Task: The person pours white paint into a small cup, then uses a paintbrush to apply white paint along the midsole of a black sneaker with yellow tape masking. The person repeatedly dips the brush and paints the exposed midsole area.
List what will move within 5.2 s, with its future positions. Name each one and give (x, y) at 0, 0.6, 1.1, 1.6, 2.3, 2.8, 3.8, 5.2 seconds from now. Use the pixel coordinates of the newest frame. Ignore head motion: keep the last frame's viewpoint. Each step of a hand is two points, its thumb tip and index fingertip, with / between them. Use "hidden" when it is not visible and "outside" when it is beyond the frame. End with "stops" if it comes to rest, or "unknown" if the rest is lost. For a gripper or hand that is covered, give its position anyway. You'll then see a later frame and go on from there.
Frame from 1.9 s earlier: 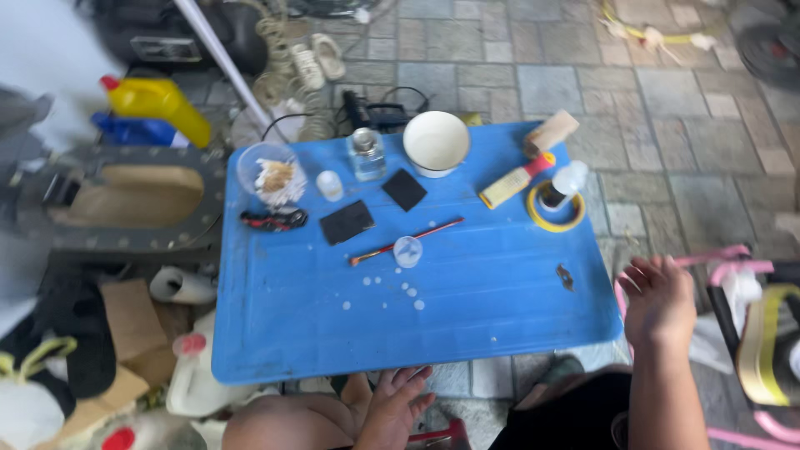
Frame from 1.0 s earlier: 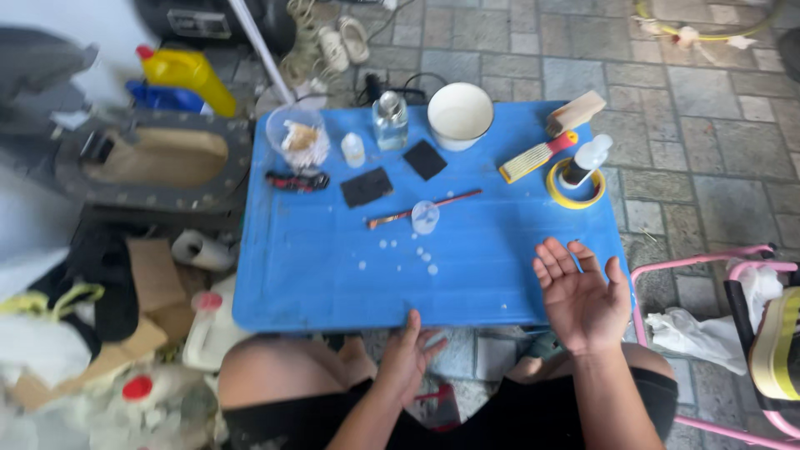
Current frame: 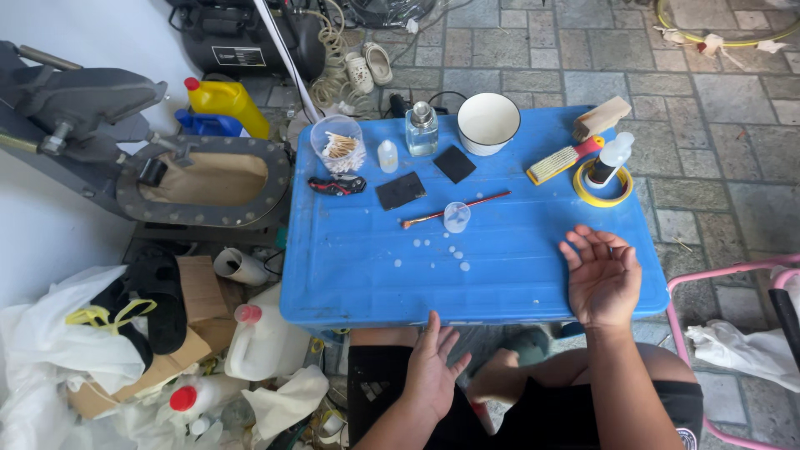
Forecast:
blue plastic table: (470, 221) (470, 221) (456, 218) (458, 232) (456, 242) (466, 234) stops
white paint bottle with black label: (609, 161) (609, 161) (609, 161) (609, 161) (609, 161) (605, 168) (564, 204) (495, 159)
left hand: (429, 313)/(439, 320) (262, 263)/(271, 258) (290, 248)/(287, 249) (282, 247)/(287, 257) (294, 240)/(275, 242) (363, 192)/(353, 168) (540, 210)/(545, 192) (439, 225)/(429, 165)
right hand: (635, 249)/(600, 235) (699, 262)/(684, 257) (670, 241)/(639, 248) (697, 259)/(652, 274) (615, 207)/(647, 188) (591, 182)/(619, 175) (553, 236)/(568, 205) (509, 170)/(512, 149)

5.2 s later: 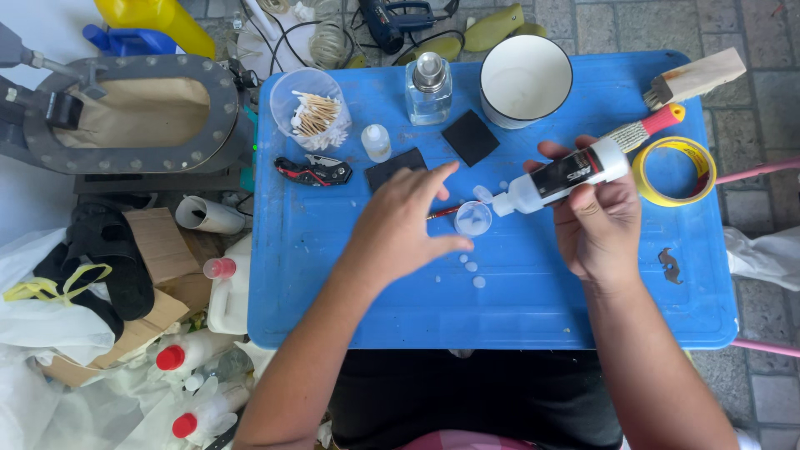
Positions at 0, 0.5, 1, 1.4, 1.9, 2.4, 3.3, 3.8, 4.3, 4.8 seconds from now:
white paint bottle with black label: (565, 175) (621, 183) (601, 184) (600, 180) (601, 179) (602, 177) (607, 182) stops
small clear plastic cup: (472, 219) (535, 210) stops
left hand: (466, 247)/(454, 163) (541, 240)/(522, 147) (576, 214)/(575, 165) (577, 211)/(574, 175) (578, 204)/(574, 173) (577, 206)/(574, 172) (585, 205)/(582, 172) (584, 209)/(581, 173) stops
right hand: (583, 190)/(581, 142) (620, 206)/(646, 159) (592, 207)/(614, 161) (590, 203)/(610, 161) (591, 196)/(612, 162) (591, 198)/(612, 159) (594, 198)/(617, 169) (595, 197)/(617, 164) (591, 195)/(614, 170) (593, 198)/(615, 171)

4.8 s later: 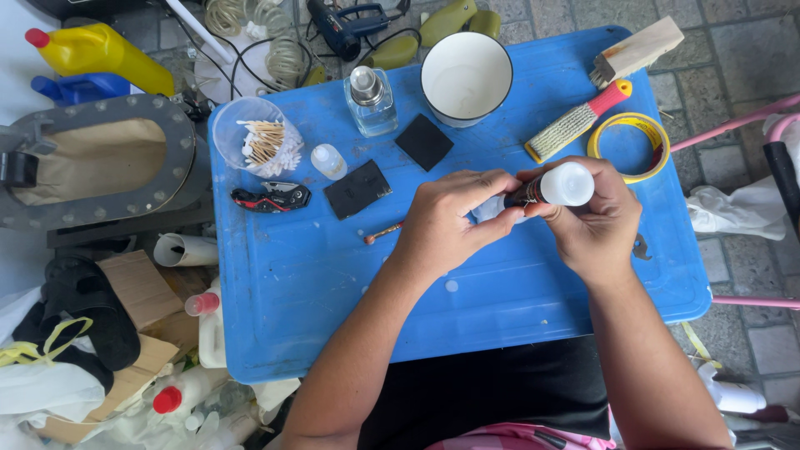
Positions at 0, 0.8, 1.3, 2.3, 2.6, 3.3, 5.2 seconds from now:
white paint bottle with black label: (544, 189) (546, 187) (572, 179) (569, 209) (583, 183) (568, 66) (525, 72)
left hand: (521, 217)/(515, 186) (520, 207)/(515, 177) (517, 202)/(517, 161) (545, 213)/(553, 137) (565, 187)/(578, 114) (486, 203)/(506, 153) (228, 318)/(227, 286)
right hand: (532, 202)/(552, 171) (532, 194)/(554, 169) (565, 189)/(594, 157) (538, 235)/(571, 183) (545, 204)/(573, 166) (540, 90)/(578, 49) (692, 277)/(740, 255)

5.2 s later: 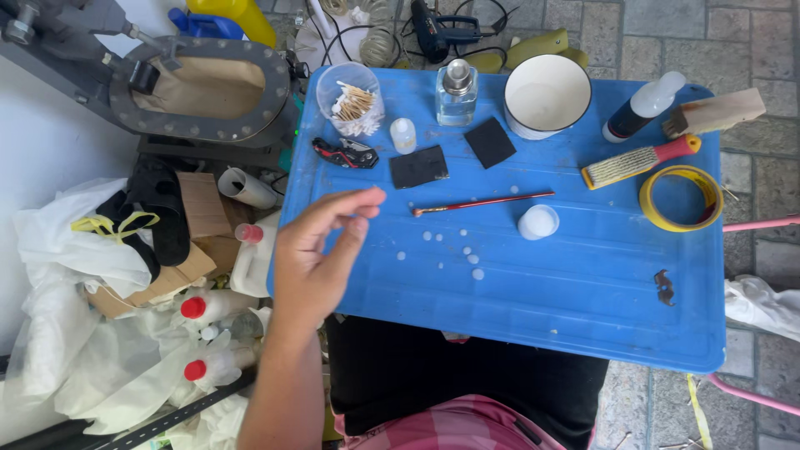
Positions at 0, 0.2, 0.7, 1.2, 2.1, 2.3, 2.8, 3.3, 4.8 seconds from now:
thin red paintbrush: (482, 202) (482, 202) (482, 202) (482, 202) (482, 202) (482, 202) (482, 202) (490, 171) (391, 131)
black sneaker with yellow tape: hidden (597, 288) (309, 274) (295, 245) stops
white cloth rag: hidden hidden hidden hidden (300, 348) (309, 362) (447, 265) (429, 232) (470, 239)
left hand: (365, 223)/(373, 197) (335, 238)/(338, 209) (335, 307)/(329, 269) (325, 246)/(321, 232) (302, 338)/(300, 338) (327, 381)/(332, 356) (429, 214)/(436, 202) (443, 178)/(444, 172) (417, 176)/(411, 173)
right hand: (757, 338)/outside (675, 361)/(709, 322) (381, 276)/(362, 224) (346, 276)/(337, 263) (347, 379)/(331, 353) (340, 404)/(328, 338) (459, 327)/(475, 277) (452, 253)/(449, 218) (484, 255)/(486, 224)

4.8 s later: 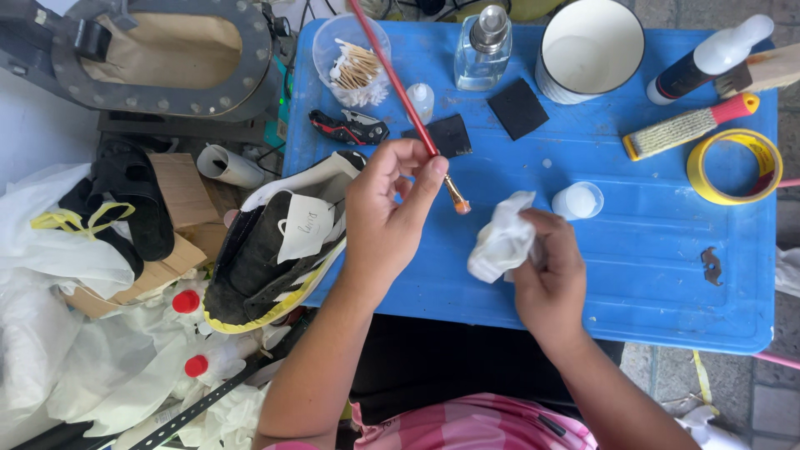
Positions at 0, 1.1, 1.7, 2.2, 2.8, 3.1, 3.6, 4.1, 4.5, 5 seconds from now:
small clear plastic cup: (578, 201) (578, 201) (578, 201) (578, 201) (578, 201) (578, 201) (626, 195) (644, 203) stops
thin red paintbrush: (410, 110) (463, 84) (493, 122) (582, 128) (749, 244) (753, 233) (758, 231) outside (792, 285) (785, 311)
white cloth rag: (504, 240) (524, 209) (447, 272) (750, 449) (626, 374) stops
left hand: (442, 166)/(432, 161) (432, 156)/(412, 147) (469, 193)/(454, 182) (538, 191)/(532, 178) (681, 237)/(692, 227) (671, 227)/(659, 168) (625, 223)/(622, 179) (752, 275)/(764, 246) (757, 288)/(763, 272) (741, 296)/(752, 290)
right hand: (513, 250)/(517, 216) (482, 231)/(479, 200) (440, 308)/(441, 286) (741, 439)/(752, 413) (699, 304)/(699, 269) (754, 225)/(745, 221) (777, 223)/(757, 224) (749, 273)/(765, 256) (737, 376)/(769, 373) (669, 390)/(683, 404)

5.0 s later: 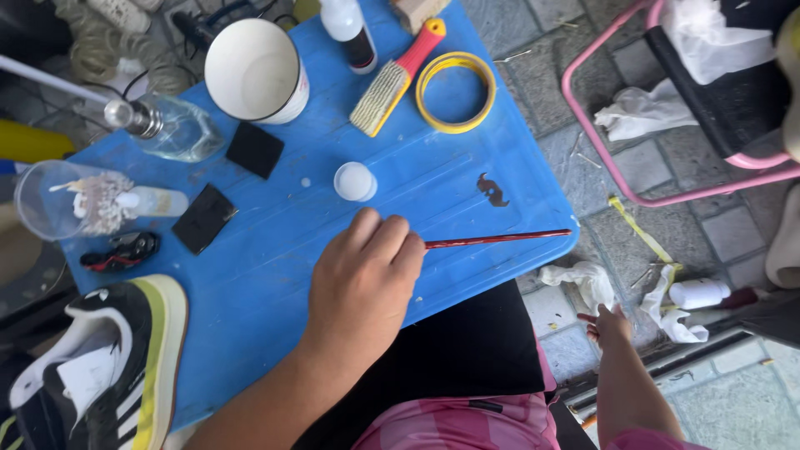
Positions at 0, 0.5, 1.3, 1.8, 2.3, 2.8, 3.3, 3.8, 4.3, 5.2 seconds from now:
thin red paintbrush: (481, 240) (508, 249) (648, 270) (661, 285) (624, 310) (627, 318) (496, 228) (462, 214) (502, 192) (416, 224)
black sneaker with yellow tape: (100, 369) (100, 369) (100, 369) (100, 369) (100, 369) (100, 369) (100, 369) (99, 425) (155, 362) (148, 390)
white cloth rag: (585, 283) (592, 289) (642, 309) (590, 281) (621, 284) hidden hidden hidden hidden hidden
left hand: (412, 263)/(409, 256) (435, 263)/(438, 257) (596, 291)/(597, 293) (606, 295)/(605, 295) (580, 325)/(577, 324) (525, 330)/(517, 330) (158, 395)/(110, 388) (113, 437)/(87, 439) (160, 406)/(147, 394) (205, 420)/(159, 410)
right hand: (594, 292)/(621, 293) (586, 299)/(589, 313) (689, 310)/(683, 306) (612, 304)/(629, 296) (669, 295)/(681, 290) (587, 318)/(570, 278) (508, 223)/(492, 239) (475, 209)/(463, 227) (536, 195)/(514, 206) (376, 217)/(392, 213)

